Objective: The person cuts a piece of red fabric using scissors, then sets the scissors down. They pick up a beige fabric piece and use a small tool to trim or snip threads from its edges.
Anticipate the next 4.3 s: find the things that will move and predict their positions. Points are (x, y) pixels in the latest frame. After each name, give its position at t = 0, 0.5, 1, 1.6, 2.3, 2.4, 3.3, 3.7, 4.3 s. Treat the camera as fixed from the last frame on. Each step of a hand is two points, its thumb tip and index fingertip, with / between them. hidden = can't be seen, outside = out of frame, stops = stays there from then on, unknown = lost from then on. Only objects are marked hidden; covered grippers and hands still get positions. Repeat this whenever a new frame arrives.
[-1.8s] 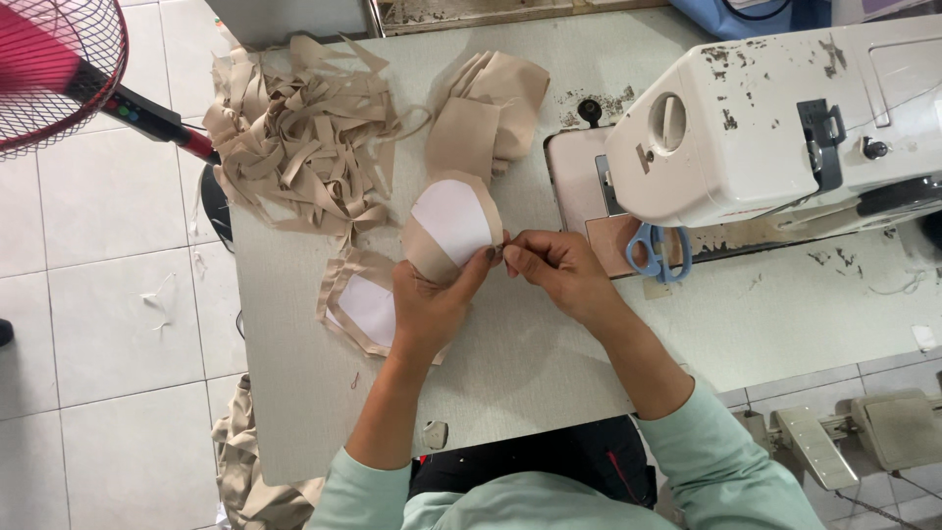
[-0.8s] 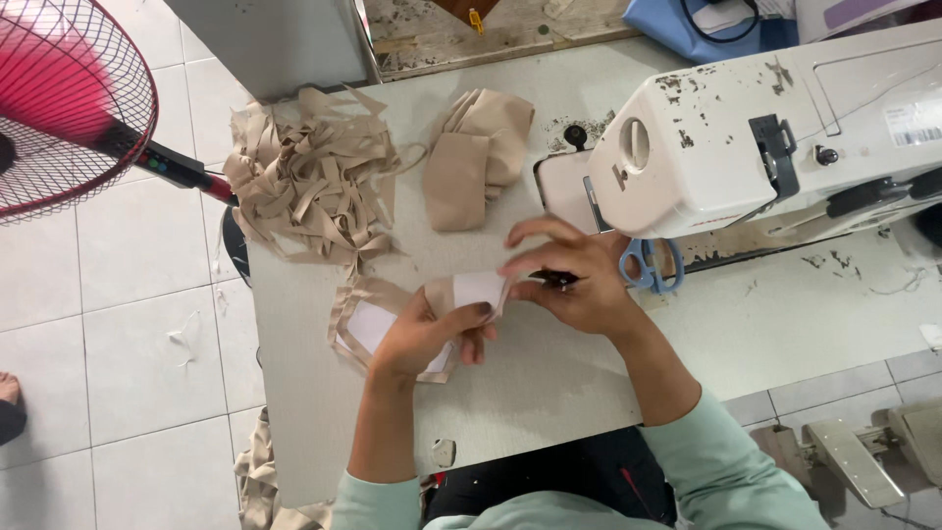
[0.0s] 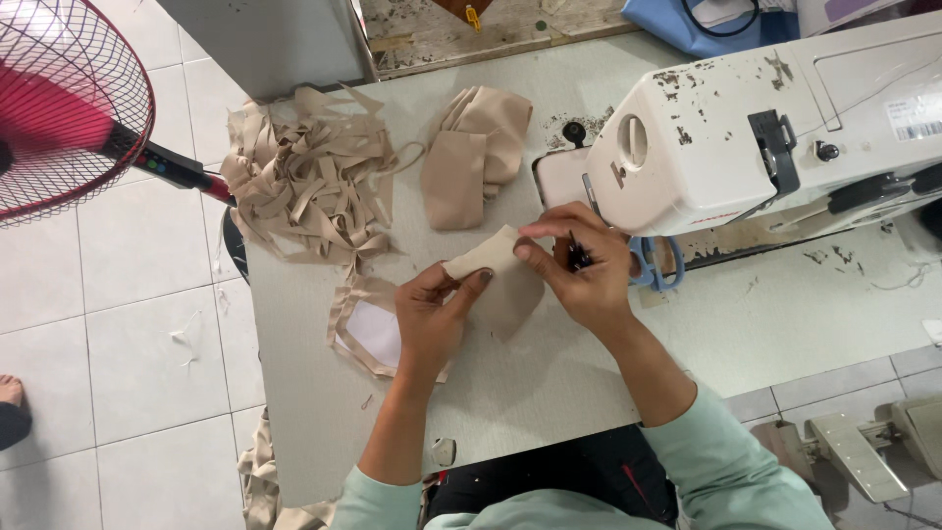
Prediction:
beige fabric piece with white interfacing: (500, 278) (501, 291) (509, 282) (515, 283) (521, 292) (523, 292) (500, 295) (494, 297) (468, 290)
black thread snips: (577, 252) (563, 247) (568, 237) (568, 231) (555, 230) (550, 228) (551, 260) (553, 261) (530, 301)
left hand: (490, 275)/(481, 262) (479, 282)/(477, 275) (486, 286)/(481, 279) (496, 283)/(495, 274) (514, 293)/(514, 291) (520, 292)/(521, 284) (499, 273)/(494, 252) (496, 270)/(498, 256) (471, 262)/(461, 254)
right hand: (515, 245)/(523, 230) (518, 250)/(521, 246) (521, 243)/(522, 236) (526, 245)/(528, 232) (523, 239)/(520, 234) (519, 240)/(516, 236) (508, 251)/(505, 252) (503, 259)/(502, 253) (483, 301)/(486, 257)

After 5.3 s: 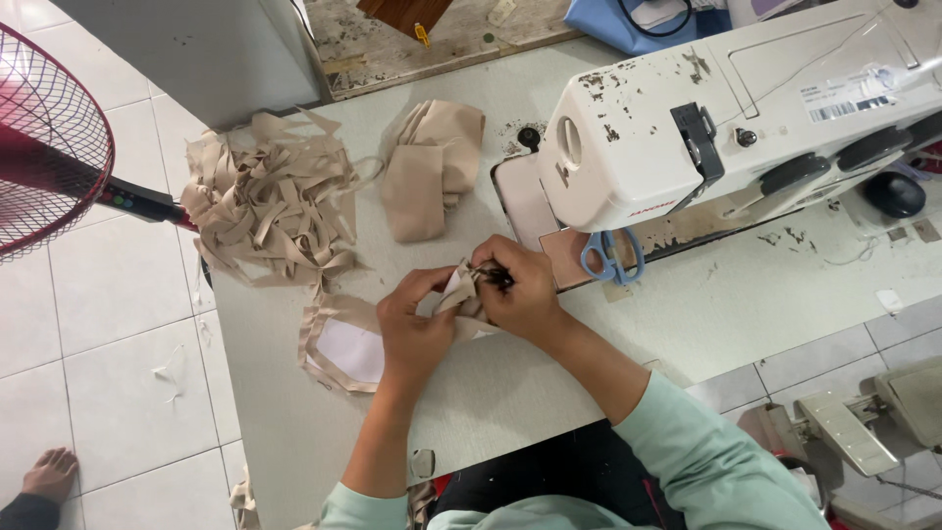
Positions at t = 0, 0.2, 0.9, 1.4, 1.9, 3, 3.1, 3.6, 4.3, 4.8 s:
beige fabric piece with white interfacing: (465, 299) (477, 303) (456, 289) (468, 279) (476, 281) (473, 277) (470, 277) (460, 279) (443, 280) (449, 275)
black thread snips: (496, 275) (511, 265) (502, 252) (516, 236) (524, 231) (515, 233) (513, 234) (504, 248) (516, 252) (509, 258)
left hand: (461, 292)/(458, 270) (465, 295)/(473, 276) (449, 284)/(452, 263) (459, 285)/(466, 274) (476, 297)/(483, 275) (459, 278)/(472, 262) (457, 276)/(467, 259) (455, 276)/(457, 261) (449, 263)/(432, 266) (458, 265)/(443, 260)
right hand: (482, 260)/(473, 268) (490, 261)/(476, 266) (469, 275)/(468, 257) (488, 251)/(480, 237) (488, 247)/(479, 236) (467, 253)/(477, 243) (465, 254)/(474, 245) (465, 259)/(473, 252) (462, 259)/(466, 243) (460, 266)/(463, 258)

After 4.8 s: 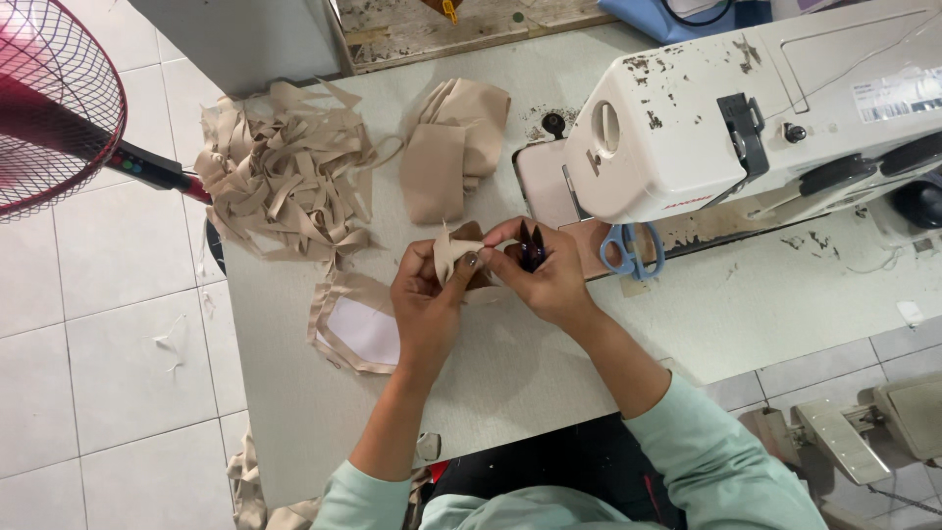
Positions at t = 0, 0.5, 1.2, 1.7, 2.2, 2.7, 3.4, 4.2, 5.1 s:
beige fabric piece with white interfacing: (469, 261) (469, 247) (437, 284) (465, 301) (475, 300) (476, 303) (485, 304) (486, 305) (504, 280)
black thread snips: (531, 247) (541, 247) (515, 286) (513, 295) (518, 294) (519, 282) (529, 288) (529, 283) (527, 237)
left hand: (480, 251)/(464, 245) (459, 260)/(448, 234) (440, 277)/(419, 268) (475, 277)/(449, 269) (479, 271)/(465, 256) (481, 273)/(469, 259) (485, 280)/(472, 266) (489, 277)/(468, 253) (500, 296)/(507, 272)
right hand: (481, 252)/(484, 245) (499, 239)/(506, 230) (464, 298)/(474, 233) (494, 258)/(481, 228) (494, 253)/(483, 231) (486, 254)/(479, 237) (488, 266)/(494, 255) (482, 259)/(481, 256) (507, 240)/(515, 249)

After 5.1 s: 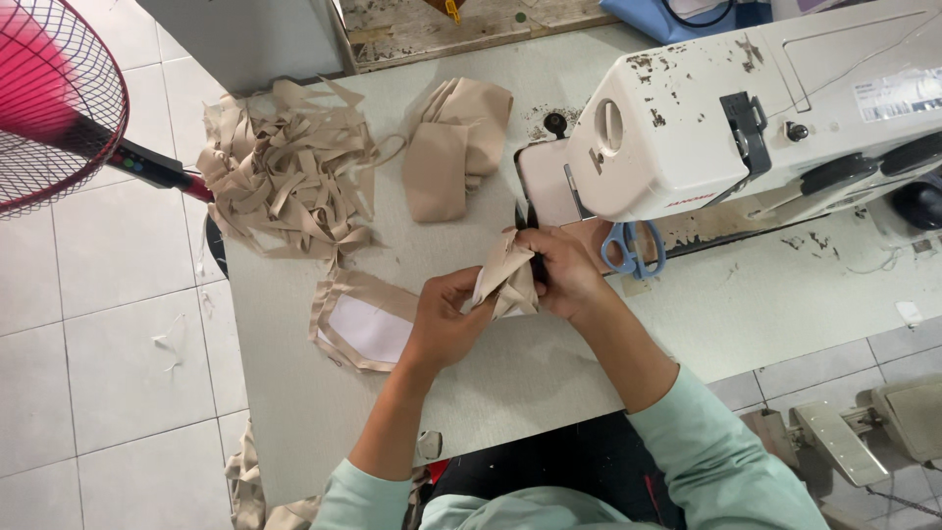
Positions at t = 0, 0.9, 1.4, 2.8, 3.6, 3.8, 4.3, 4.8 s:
beige fabric piece with white interfacing: (505, 278) (476, 261) (465, 264) (447, 259) (502, 259) (495, 262) (477, 268) (473, 264)
black thread snips: (528, 236) (529, 231) (523, 232) (524, 232) (551, 235) (543, 238) (516, 266) (514, 269)
left hand: (501, 294)/(508, 270) (471, 269)/(485, 251) (466, 268)/(465, 252) (476, 253)/(467, 227) (517, 288)/(496, 263) (506, 284)/(477, 260) (470, 264)/(465, 244) (465, 258)/(463, 236)
right hand: (508, 239)/(516, 248) (503, 228)/(508, 247) (497, 257)/(498, 251) (477, 247)/(497, 245) (510, 238)/(520, 206) (502, 242)/(507, 226) (498, 243)/(482, 241) (494, 254)/(475, 234)

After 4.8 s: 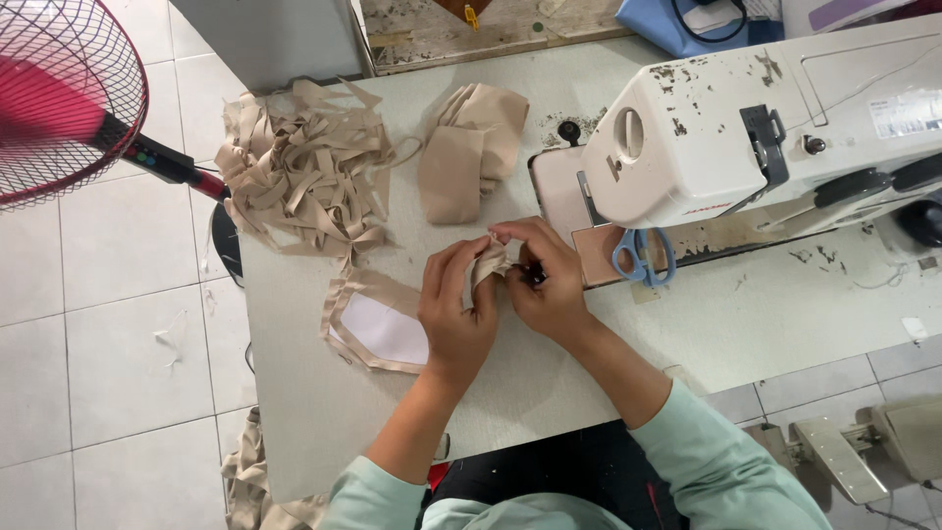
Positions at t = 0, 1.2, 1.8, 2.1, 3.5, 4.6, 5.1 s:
beige fabric piece with white interfacing: (490, 265) (490, 309) (489, 297) (493, 289) (504, 273) (512, 265) (502, 256)
black thread snips: (530, 271) (538, 278) (525, 265) (535, 260) (544, 236) (556, 246) (566, 242)
left hand: (483, 259)/(481, 237) (479, 274)/(468, 296) (461, 246)/(471, 277) (476, 241)/(484, 270) (476, 266)/(493, 272) (505, 278)/(512, 277) (458, 262)/(471, 245)
right hand: (511, 256)/(494, 235) (502, 304)/(515, 310) (498, 284)/(512, 294) (510, 281)/(517, 285) (519, 238)/(522, 250) (513, 266)/(514, 257) (537, 263)/(530, 257)

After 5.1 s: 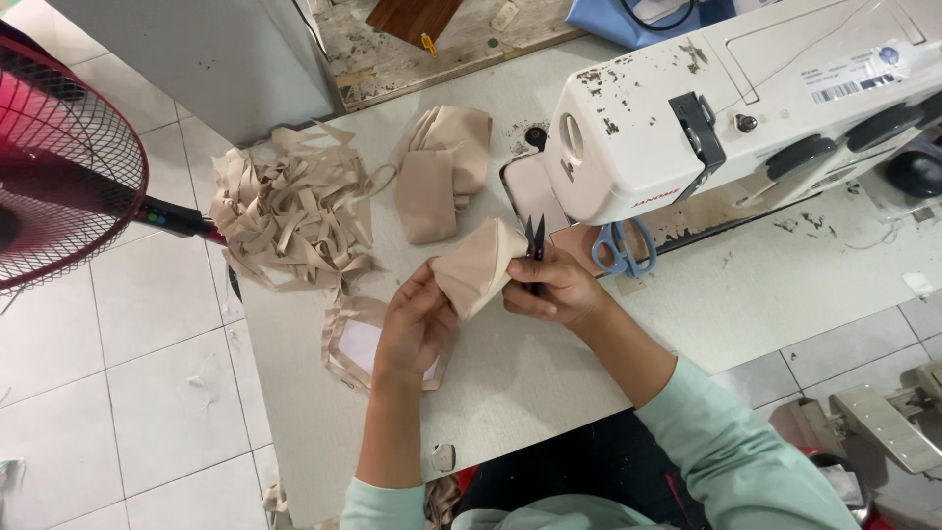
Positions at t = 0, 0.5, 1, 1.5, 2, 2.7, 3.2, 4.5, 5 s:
beige fabric piece with white interfacing: (477, 268) (490, 272) (469, 263) (420, 274) (423, 282) (431, 282) (458, 290) (459, 301) (460, 308)
black thread snips: (534, 247) (533, 246) (506, 261) (494, 242) (494, 254) (481, 272) (496, 273) (494, 285) (493, 293)
left hand: (437, 280)/(449, 261) (471, 281)/(485, 286) (453, 275)/(458, 251) (377, 255)/(388, 246) (382, 252)/(398, 245) (398, 252)/(409, 244) (443, 263)/(444, 254) (436, 261)/(444, 254) (447, 264)/(451, 271)
right hand: (511, 271)/(501, 266) (513, 269)/(502, 268) (471, 268)/(488, 292) (492, 250)/(473, 224) (480, 263)/(480, 246) (469, 274)/(468, 263) (482, 274)/(476, 267) (484, 279)/(469, 257) (482, 282)/(469, 260)

